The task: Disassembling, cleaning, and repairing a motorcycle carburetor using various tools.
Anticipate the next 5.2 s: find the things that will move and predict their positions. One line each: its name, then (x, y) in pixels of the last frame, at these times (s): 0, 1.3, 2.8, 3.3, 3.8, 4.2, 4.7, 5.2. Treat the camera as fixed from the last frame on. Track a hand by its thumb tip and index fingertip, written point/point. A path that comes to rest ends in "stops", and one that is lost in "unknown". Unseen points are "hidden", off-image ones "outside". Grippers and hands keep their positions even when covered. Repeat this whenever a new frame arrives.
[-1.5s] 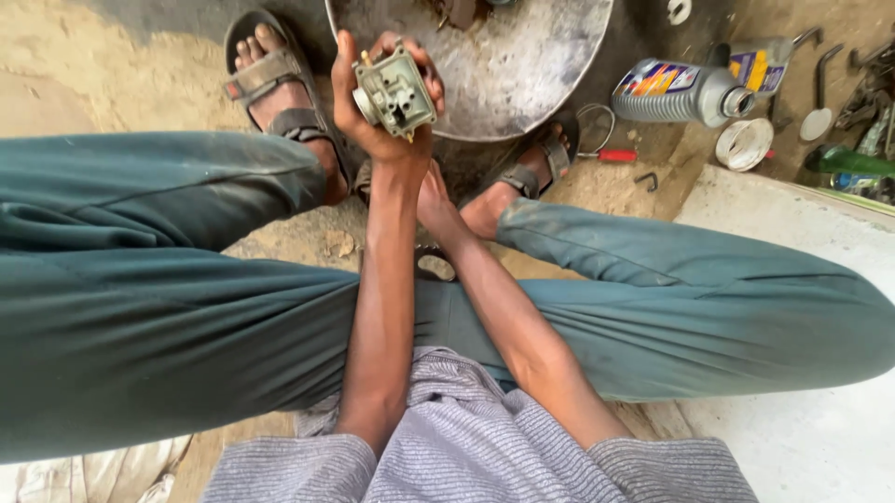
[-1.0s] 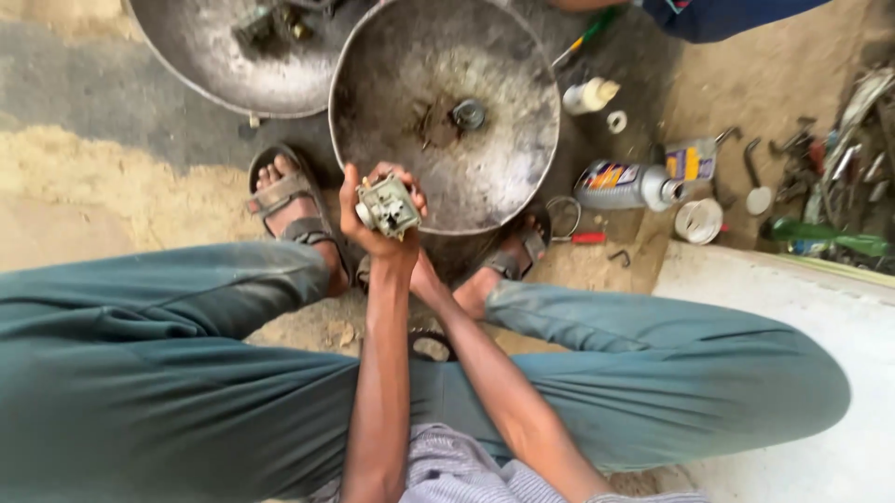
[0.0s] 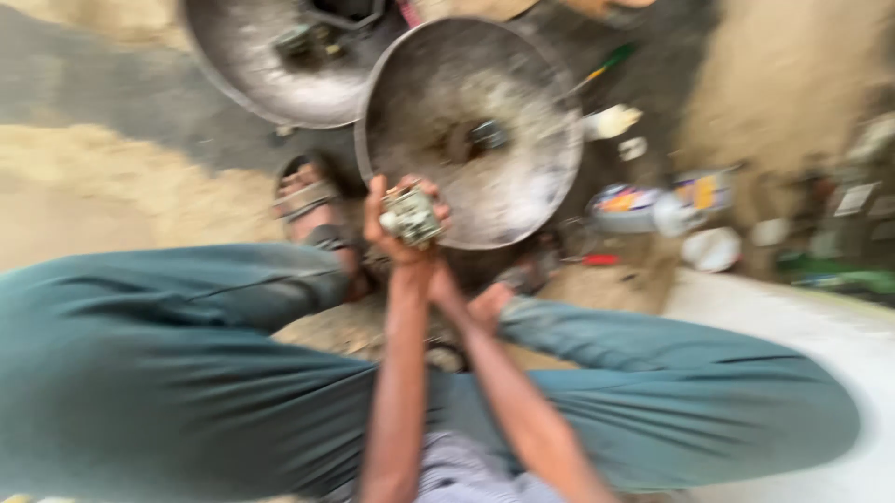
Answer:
grey metal carburetor body: (411, 217) (363, 212) (377, 210) (379, 207) (379, 207) (380, 206) (384, 203) (398, 202)
brass jet tube: hidden hidden hidden hidden hidden hidden (418, 227) (456, 219)
left hand: (369, 182)/(414, 181) (316, 193)/(372, 186) (328, 181)/(387, 186) (331, 177)/(379, 178) (333, 177)/(384, 180) (333, 178)/(383, 177) (334, 175)/(379, 174) (353, 171)/(399, 175)
right hand: (407, 253)/(410, 233) (398, 267)/(397, 249) (385, 248)/(396, 245) (385, 249)/(395, 247) (379, 257)/(382, 242) (385, 249)/(397, 247) (428, 233)/(427, 217) (469, 232)/(470, 218)

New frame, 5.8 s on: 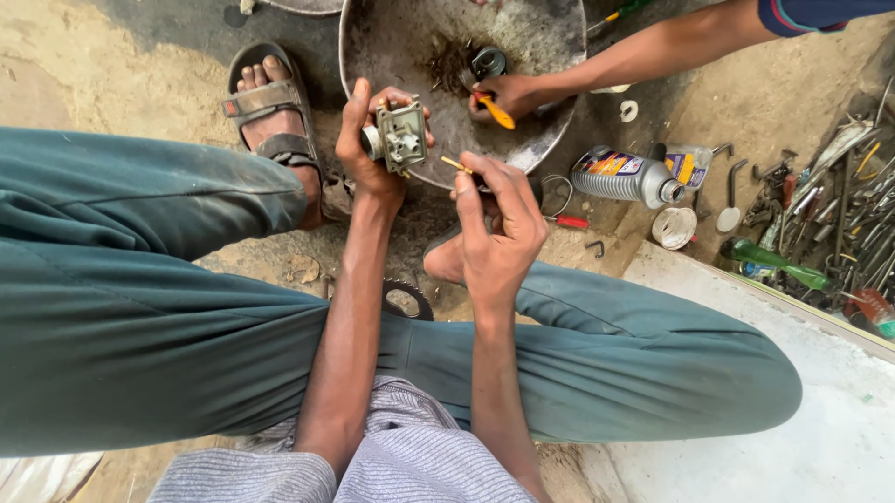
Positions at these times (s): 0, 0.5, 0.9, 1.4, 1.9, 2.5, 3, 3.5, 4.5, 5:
grey metal carburetor body: (399, 137) (403, 136) (408, 137) (417, 143) (411, 141) (419, 142) (425, 146) (430, 147) (434, 150) (435, 155)
brass jet tube: (456, 165) (434, 158) (431, 160) (438, 164) (438, 161) (443, 165) (448, 167) (454, 168) stops
left hand: (351, 87)/(408, 104) (353, 94)/(408, 101) (363, 93)/(417, 107) (381, 98)/(434, 120) (374, 100)/(430, 116) (384, 97)/(437, 117) (395, 103)/(444, 124) (403, 104)/(446, 125) (414, 104)/(447, 129) (416, 104)/(446, 129)
right hand: (462, 182)/(468, 159) (441, 176)/(448, 157) (440, 177)/(444, 158) (436, 170)/(446, 159) (443, 175)/(467, 146) (442, 175)/(459, 154) (451, 180)/(460, 164) (454, 178)/(465, 168) (458, 180)/(463, 172) (461, 176)/(459, 176)

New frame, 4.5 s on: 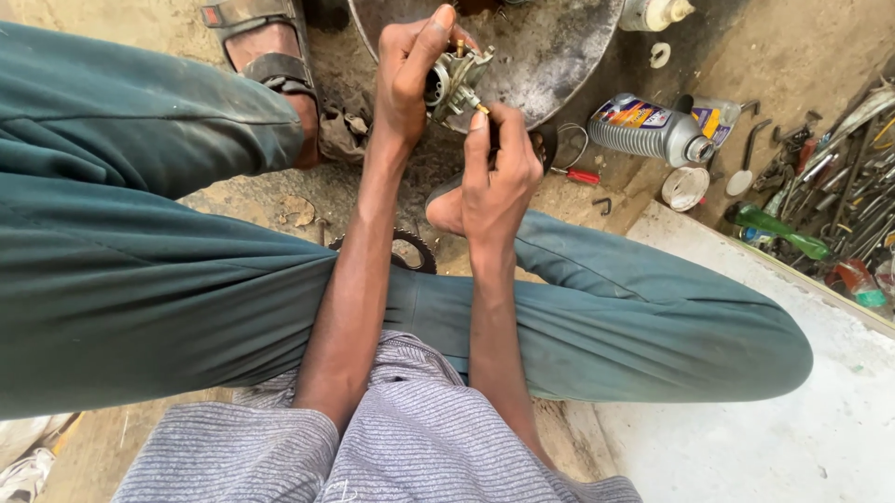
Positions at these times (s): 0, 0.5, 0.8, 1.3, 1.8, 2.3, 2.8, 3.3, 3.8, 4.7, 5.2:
left hand: (438, 18)/(471, 57) (440, 19)/(470, 56) (450, 26)/(471, 64) (445, 21)/(468, 61) (448, 24)/(459, 65) (455, 26)/(462, 66) (441, 23)/(456, 61) (452, 22)/(459, 63) (444, 28)/(457, 61) (452, 30)/(459, 62) (461, 32)/(460, 67)
right hand: (482, 119)/(486, 110) (485, 115)/(481, 115) (491, 118)/(491, 114) (488, 117)/(486, 115) (482, 117)/(478, 122) (487, 119)/(484, 121) (480, 111)/(479, 115) (486, 114)/(479, 128) (486, 112)/(468, 133) (483, 117)/(468, 144) (489, 120)/(469, 144)

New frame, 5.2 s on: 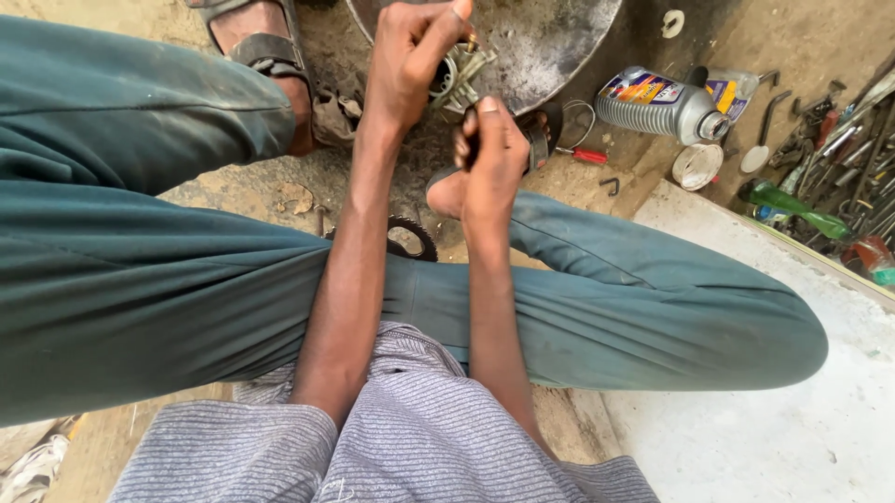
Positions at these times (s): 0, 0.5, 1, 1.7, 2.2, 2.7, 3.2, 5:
grey metal carburetor body: (459, 77) (458, 79) (457, 81) (458, 76) (446, 66) (462, 74) (475, 90) (371, 16)
brass jet tube: hidden (477, 105) hidden hidden (478, 92) (483, 101) hidden (403, 13)
left hand: (455, 8)/(456, 46) (449, 17)/(453, 49) (452, 18)/(452, 49) (466, 9)/(455, 48) outside/(455, 22) (451, 15)/(472, 27) (473, 41)/(476, 50) outside
right hand: (488, 102)/(468, 128) (491, 101)/(475, 128) (491, 104)/(473, 131) (485, 108)/(473, 130) (475, 107)/(482, 96) (487, 104)/(480, 98) (497, 119)/(470, 110) (449, 5)/(446, 13)

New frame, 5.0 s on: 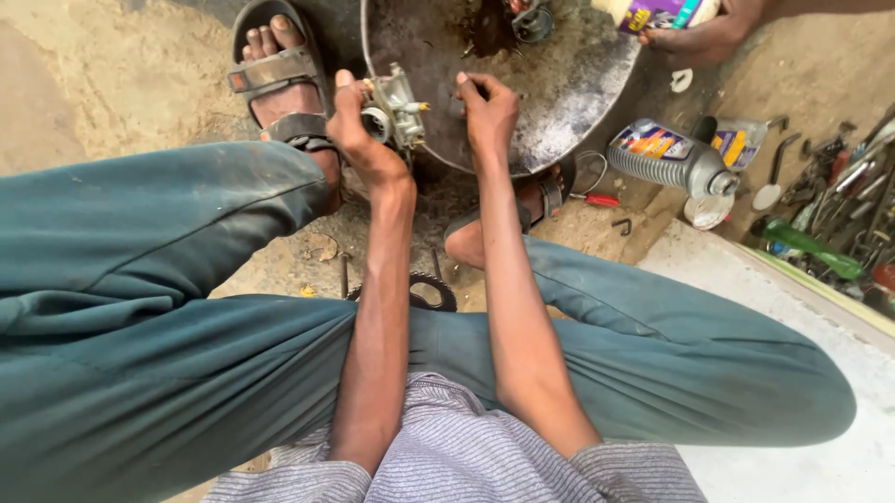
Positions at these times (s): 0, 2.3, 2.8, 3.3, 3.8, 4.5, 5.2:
grey metal carburetor body: (393, 110) (398, 78) (417, 121) (387, 107) (376, 111) (391, 121) (405, 126)
brass jet tube: (422, 106) (429, 75) (446, 124) (415, 119) (400, 112) (420, 126) (432, 132)
small thin metal jet: hidden hidden outside (446, 147) hidden hidden hidden
left hand: (332, 80)/(385, 91) (358, 57)/(399, 58) (365, 80)/(415, 86) (319, 76)/(375, 68) (304, 87)/(359, 66) (323, 92)/(380, 77) (340, 95)/(399, 85)

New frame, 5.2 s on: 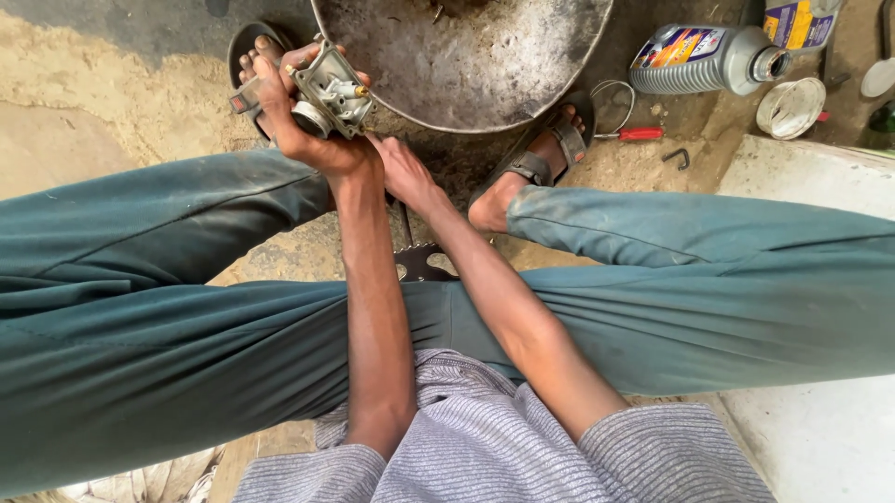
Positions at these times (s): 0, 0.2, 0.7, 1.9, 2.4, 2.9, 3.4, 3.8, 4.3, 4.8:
right hand: (365, 156)/(361, 130) (379, 154)/(361, 133) (382, 152)/(383, 153) (362, 159)/(367, 151) (361, 158)/(361, 146) (368, 158)/(377, 162) (371, 150)/(378, 159) (371, 161)/(372, 158) (361, 153)/(362, 137) (369, 146)/(372, 136)

